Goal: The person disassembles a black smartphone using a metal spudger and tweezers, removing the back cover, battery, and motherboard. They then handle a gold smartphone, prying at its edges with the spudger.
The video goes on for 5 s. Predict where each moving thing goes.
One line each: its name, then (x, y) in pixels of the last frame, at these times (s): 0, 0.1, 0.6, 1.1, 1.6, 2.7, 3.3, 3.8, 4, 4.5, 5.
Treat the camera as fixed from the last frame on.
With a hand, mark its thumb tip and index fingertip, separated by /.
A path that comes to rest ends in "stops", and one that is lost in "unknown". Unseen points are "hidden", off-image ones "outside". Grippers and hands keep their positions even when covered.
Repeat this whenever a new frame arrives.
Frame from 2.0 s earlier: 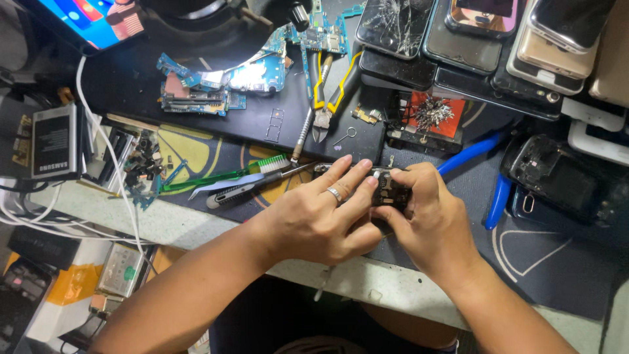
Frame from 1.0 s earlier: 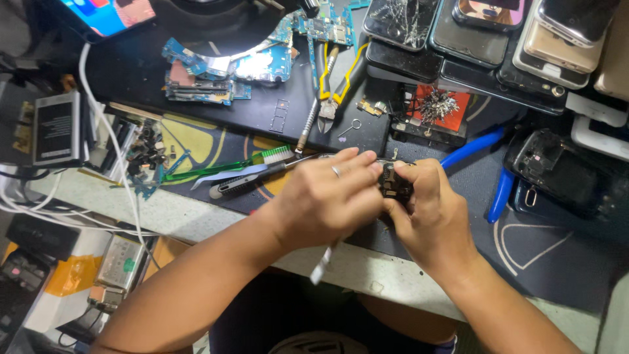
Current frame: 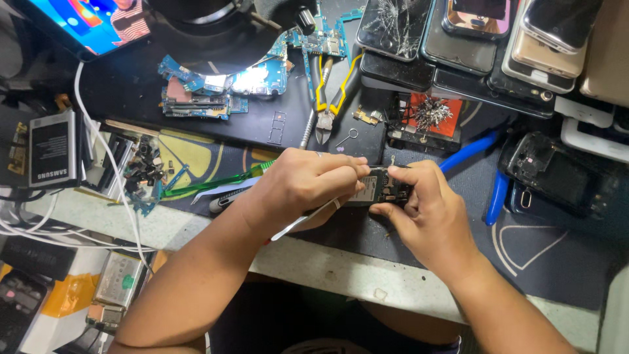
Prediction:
metal spudger: (319, 208) (319, 206) (311, 176) (305, 188) (302, 186) (303, 211) (264, 159) (305, 156) (343, 214) (353, 224) (375, 235)
black smartphone frame with screen: (374, 187) (372, 185) (364, 195) (368, 191) (369, 190) (362, 193) (357, 192) (364, 206) (362, 215) (367, 227) (387, 224)
teal motherboard with white label: (368, 189) (366, 187) (358, 198) (363, 194) (363, 193) (360, 196) (352, 193) (356, 206) (356, 216) (359, 227) (382, 227)
left hand: (356, 186)/(354, 179) (360, 185)/(359, 176) (356, 185)/(339, 183) (359, 187)/(344, 183) (355, 189)/(341, 183) (332, 200)/(338, 200) (317, 162)/(312, 142) (309, 169)/(311, 166) (336, 215)/(340, 196) (333, 210)/(336, 207) (353, 218)/(361, 215)
right hand: (374, 209)/(397, 169) (374, 207)/(397, 169) (368, 207)/(396, 179) (372, 202)/(398, 174) (373, 202)/(399, 175) (368, 207)/(388, 177) (370, 214)/(394, 175) (374, 229)/(401, 190) (377, 233)/(400, 196) (399, 253)/(396, 206) (412, 245)/(421, 213)

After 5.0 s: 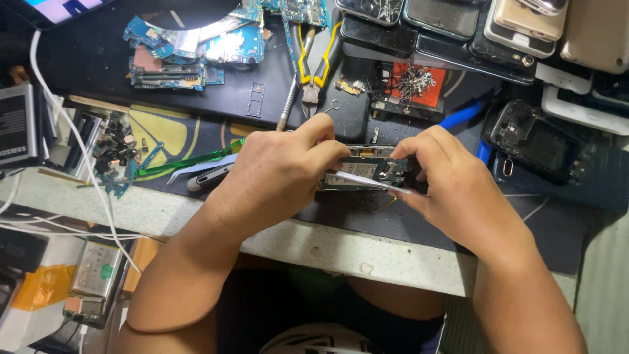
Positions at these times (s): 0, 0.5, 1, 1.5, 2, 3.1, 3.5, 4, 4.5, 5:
metal spudger: (352, 178) (338, 182) (360, 211) outside (347, 340) (433, 325) (429, 324) (329, 307) (340, 260) (294, 281)
black smartphone frame with screen: (366, 169) (350, 168) (380, 244) (388, 267) (387, 255) (414, 246) (410, 248) (394, 270) (394, 270) (372, 241)
teal motherboard with white label: (360, 172) (349, 172) (369, 225) (374, 241) (375, 233) (393, 228) (391, 229) (387, 240) (376, 236) (326, 231)
left hand: (328, 162)/(336, 157) (320, 162)/(322, 157) (338, 201)/(346, 203) outside/(350, 298) (381, 302)/(392, 296) (436, 291)/(435, 281) (436, 283)/(430, 284) (352, 259)/(360, 246) (366, 258)/(359, 244) (344, 273)/(313, 249)
right hand: (393, 195)/(400, 156) (385, 203)/(380, 147) (414, 261)/(403, 207) (425, 266)/(402, 228) (425, 253)/(411, 222) (443, 245)/(437, 221) (440, 248)/(436, 223) (431, 244)/(420, 215) (415, 236)/(403, 209) (415, 276)/(406, 261)

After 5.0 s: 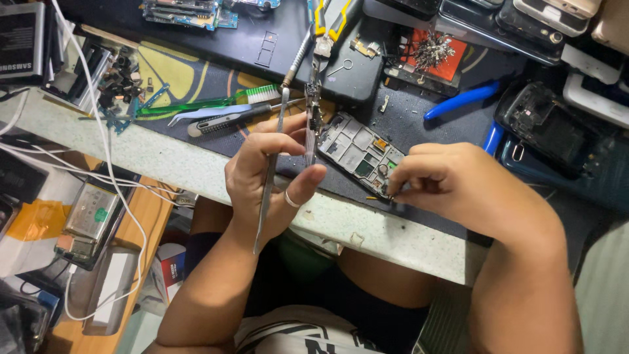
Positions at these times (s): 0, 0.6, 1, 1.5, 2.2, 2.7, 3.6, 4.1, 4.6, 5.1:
metal spudger: (271, 172) (246, 173) (245, 174) (246, 171) (229, 179) (265, 172) (279, 137) (274, 144) (301, 147) (299, 146)
black smartphone frame with screen: (362, 154) (345, 156) (346, 154) (345, 150) (375, 158) stops
teal motherboard with white label: (313, 123) (286, 127) (286, 128) (289, 129) (277, 118) (327, 127) (368, 81) (353, 86) (378, 85) (382, 87)
left hand: (325, 170)/(297, 145) (300, 175)/(271, 150) (299, 176)/(270, 150) (301, 175)/(274, 146) (288, 177)/(267, 148) (335, 174)/(298, 136) (316, 118)/(300, 106) (314, 127)/(292, 119) (336, 128)/(322, 118) (343, 121)/(326, 112)
right hand: (402, 203)/(395, 188) (395, 204)/(390, 191) (390, 198)/(386, 184) (359, 190)/(371, 175) (441, 121)/(452, 116) (468, 89)/(470, 47) (417, 67)/(397, 54) (404, 71)/(386, 56) (444, 59)/(413, 56) (446, 62)/(416, 55)

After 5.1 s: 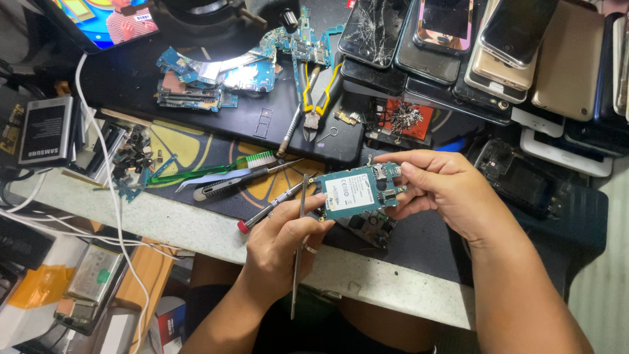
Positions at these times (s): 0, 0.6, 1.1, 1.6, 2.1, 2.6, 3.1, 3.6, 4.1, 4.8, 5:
metal spudger: (299, 246) (274, 257) (277, 259) (282, 254) (284, 256) (285, 292) (322, 285) (317, 281) (313, 277) (274, 332) (276, 299)
teal motherboard with white label: (357, 191) (345, 199) (352, 203) (353, 202) (355, 204) (353, 207) (358, 214) (363, 210) (365, 207) (343, 239) (270, 238)
left hand: (330, 223)/(317, 221) (308, 222)/(294, 224) (315, 228)/(298, 225) (317, 228)/(300, 225) (318, 229)/(303, 225) (316, 248)/(301, 258) (336, 282)/(325, 284) (331, 273)/(323, 283) (326, 272)/(318, 276) (300, 332)/(296, 341) outside
right hand: (403, 167)/(381, 158) (394, 178)/(387, 197) (389, 177)/(386, 199) (388, 176)/(384, 198) (387, 176)/(386, 199) (383, 170)/(364, 175) (374, 175)/(356, 172) (381, 169)/(362, 169) (387, 164)/(366, 170) (364, 205)/(343, 205) (349, 233)/(329, 234)

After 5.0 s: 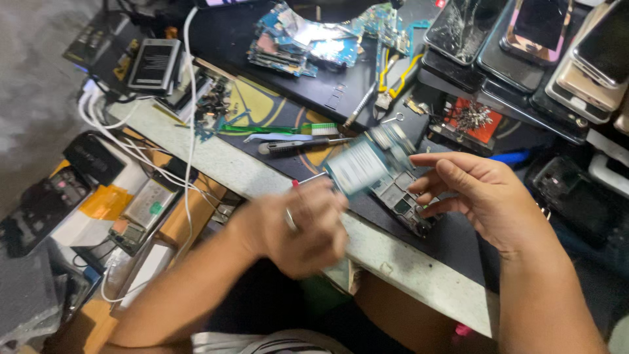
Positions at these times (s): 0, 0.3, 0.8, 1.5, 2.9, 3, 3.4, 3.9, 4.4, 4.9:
metal spudger: (377, 199) (381, 170) (386, 129) (375, 186) (391, 220) (406, 232) (407, 233) (411, 223) (414, 216) (439, 231)
black smartphone frame with screen: (403, 197) (403, 197) (403, 197) (404, 193) (424, 183) (424, 188) (422, 192) (425, 189) (425, 183) (425, 178)
teal motherboard with white label: (366, 162) (349, 67) (403, 42) (392, 27) stops
left hand: (341, 230)/(329, 224) (354, 143)/(345, 143) (421, 81)/(425, 78) (387, 173)/(388, 170) (422, 202)/(414, 192) (434, 215)/(430, 204) (431, 213)/(416, 215) (431, 209)/(425, 200) (442, 207)/(425, 196) (463, 216)/(453, 208)
right hand: (446, 164)/(421, 167) (458, 166)/(447, 188) (487, 170)/(489, 165) (426, 211)/(436, 164) (482, 143)/(480, 133) (472, 145)/(470, 131) (448, 146)/(445, 125) (456, 141)/(448, 122) (478, 141)/(471, 125) (501, 150)/(494, 130)

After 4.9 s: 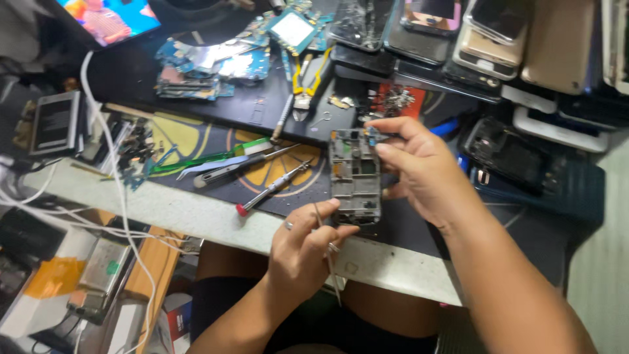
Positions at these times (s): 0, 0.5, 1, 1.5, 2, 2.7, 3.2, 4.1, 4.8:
metal spudger: (327, 254) (350, 264) (364, 280) (298, 284) (278, 246) (272, 194) (253, 231) (325, 290) (185, 258)
black smartphone frame with screen: (355, 176) (372, 181) (375, 179) (365, 135) hidden hidden hidden hidden hidden
black phone back housing: (511, 155) (511, 155) (511, 155) (511, 155) (511, 155) (511, 155) (511, 155) (500, 161) (477, 313)
left hand: (353, 228)/(332, 228) (367, 237)/(360, 235) (376, 261)/(371, 264) (317, 252)/(303, 263) (296, 211)/(282, 221) (291, 161)/(276, 172) (274, 194)/(257, 203) (345, 238)/(339, 241) (211, 237)/(204, 222)
right hand: (377, 150)/(372, 128) (369, 185)/(378, 126) (356, 209)/(384, 133) (351, 162)/(369, 117) outside outside outside (516, 170)/(585, 89) outside/(509, 347)

